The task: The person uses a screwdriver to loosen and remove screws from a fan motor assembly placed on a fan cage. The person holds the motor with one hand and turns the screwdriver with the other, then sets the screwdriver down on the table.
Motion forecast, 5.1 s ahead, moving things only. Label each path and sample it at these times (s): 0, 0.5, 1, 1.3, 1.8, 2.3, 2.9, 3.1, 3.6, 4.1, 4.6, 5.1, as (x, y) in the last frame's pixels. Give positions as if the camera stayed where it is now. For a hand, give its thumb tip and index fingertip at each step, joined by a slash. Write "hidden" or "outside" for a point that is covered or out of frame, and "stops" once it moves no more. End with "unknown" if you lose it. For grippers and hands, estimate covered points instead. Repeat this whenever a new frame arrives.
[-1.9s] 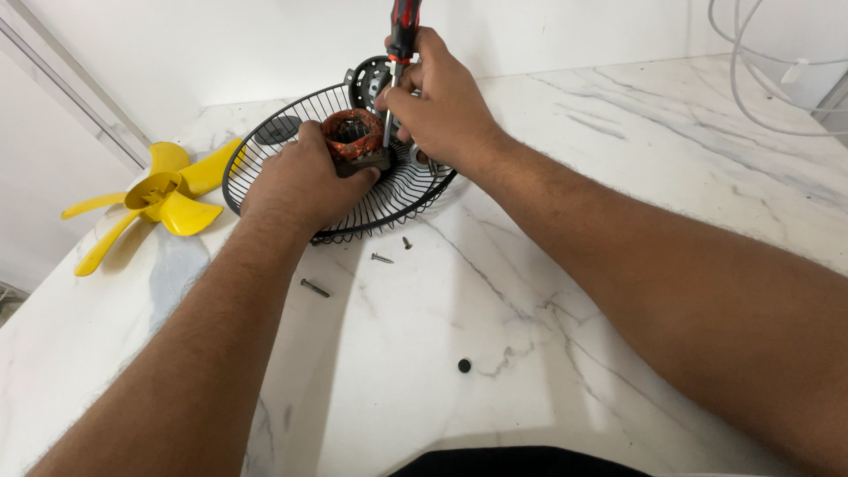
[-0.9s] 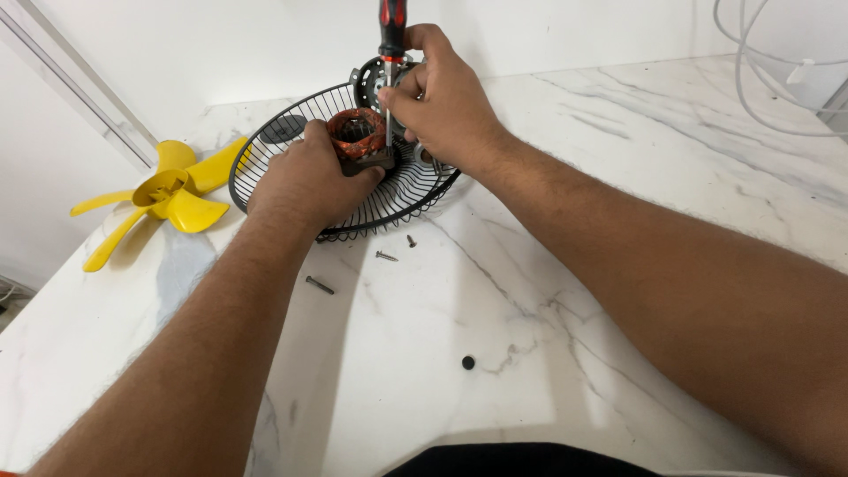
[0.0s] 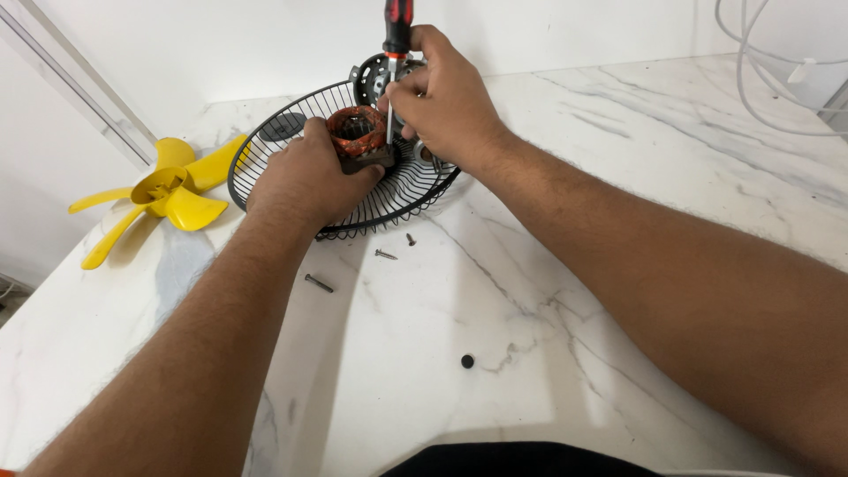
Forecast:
red and black screwdriver: (396, 57) (412, 63) (404, 59) (391, 56) (386, 56) (395, 58) (391, 57) (387, 56) stops
right hand: (392, 91)/(404, 36) (401, 89)/(401, 42) (399, 98)/(397, 39) (389, 91)/(403, 41) (385, 95)/(396, 47) (390, 86)/(383, 86) (382, 97)/(387, 90) (388, 99)/(384, 91) (376, 100)/(382, 89) (380, 103)/(392, 101) (389, 103)/(384, 97) (388, 103)/(386, 96)

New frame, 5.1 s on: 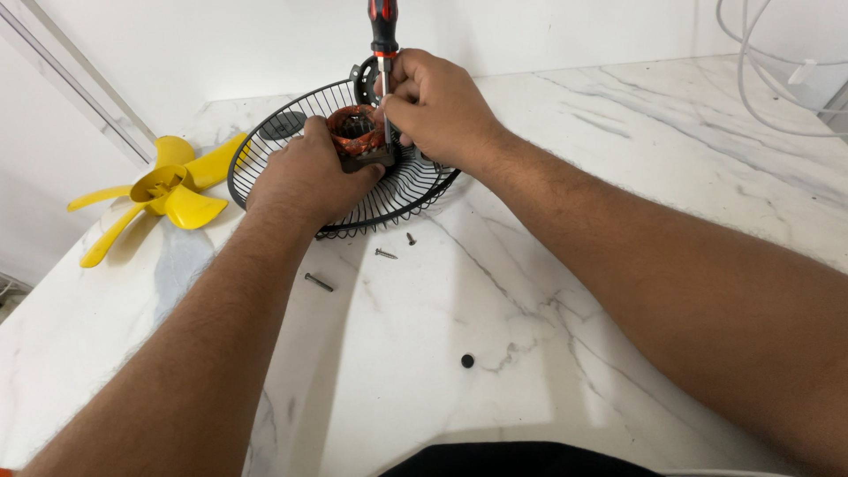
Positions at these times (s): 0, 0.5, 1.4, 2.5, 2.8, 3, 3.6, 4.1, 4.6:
red and black screwdriver: (384, 56) (382, 57) (390, 56) (396, 58) (390, 59) (388, 59) (401, 64) (403, 64) (395, 56)
right hand: (388, 101)/(386, 93) (377, 102)/(392, 94) (383, 102)/(390, 95) (391, 106)/(386, 92) (383, 111)/(385, 98) (375, 107)/(389, 97) (374, 107)/(385, 101) (386, 121)/(389, 103) (383, 121)/(389, 100)

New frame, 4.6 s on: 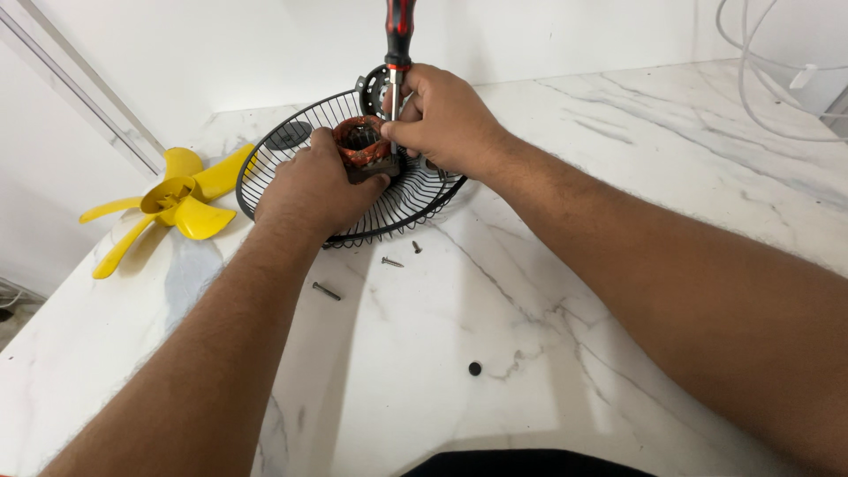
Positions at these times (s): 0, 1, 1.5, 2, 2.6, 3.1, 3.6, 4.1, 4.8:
right hand: (386, 130)/(392, 110) (393, 111)/(388, 102) (396, 116)/(394, 96) (391, 113)/(393, 97) (391, 102)/(394, 89) (387, 101)/(401, 94) (400, 104)/(394, 87) (397, 110)/(400, 93) (395, 116)/(395, 90)

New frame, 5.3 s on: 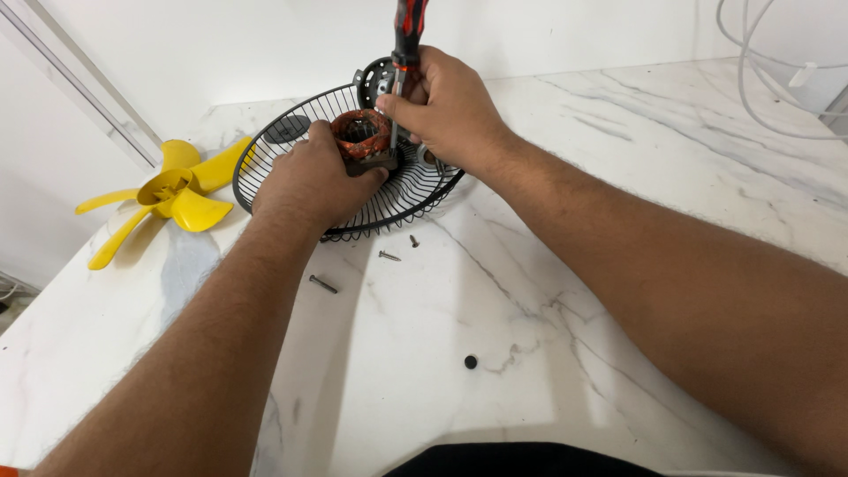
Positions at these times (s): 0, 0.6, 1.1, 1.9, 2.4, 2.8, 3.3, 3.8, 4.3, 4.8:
right hand: (382, 100)/(397, 86) (394, 112)/(394, 92) (388, 97)/(397, 86) (384, 101)/(399, 78) (402, 105)/(399, 74) (404, 103)/(399, 67) (395, 102)/(400, 69) (388, 99)/(400, 56) (398, 102)/(397, 53) (408, 89)/(403, 62)

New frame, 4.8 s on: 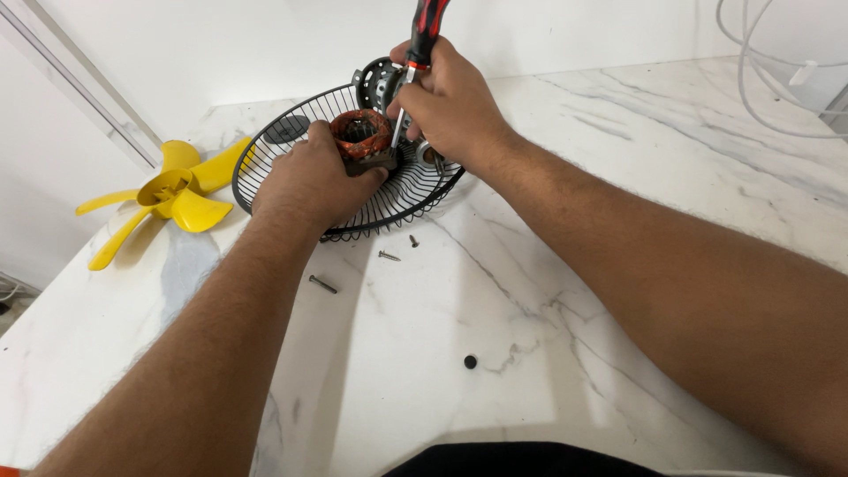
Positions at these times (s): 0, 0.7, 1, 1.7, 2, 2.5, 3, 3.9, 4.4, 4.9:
red and black screwdriver: (416, 65) (394, 62) (406, 62) (405, 63) (409, 63) (401, 62) (407, 64) (403, 62) (397, 61) (405, 60)
right hand: (406, 86)/(400, 60) (388, 91)/(405, 55) (398, 95)/(405, 46) (393, 90)/(402, 42) (408, 89)/(406, 42) (392, 89)/(409, 44) (397, 87)/(399, 57) (404, 95)/(407, 45) (392, 96)/(401, 48) (401, 95)/(403, 46)

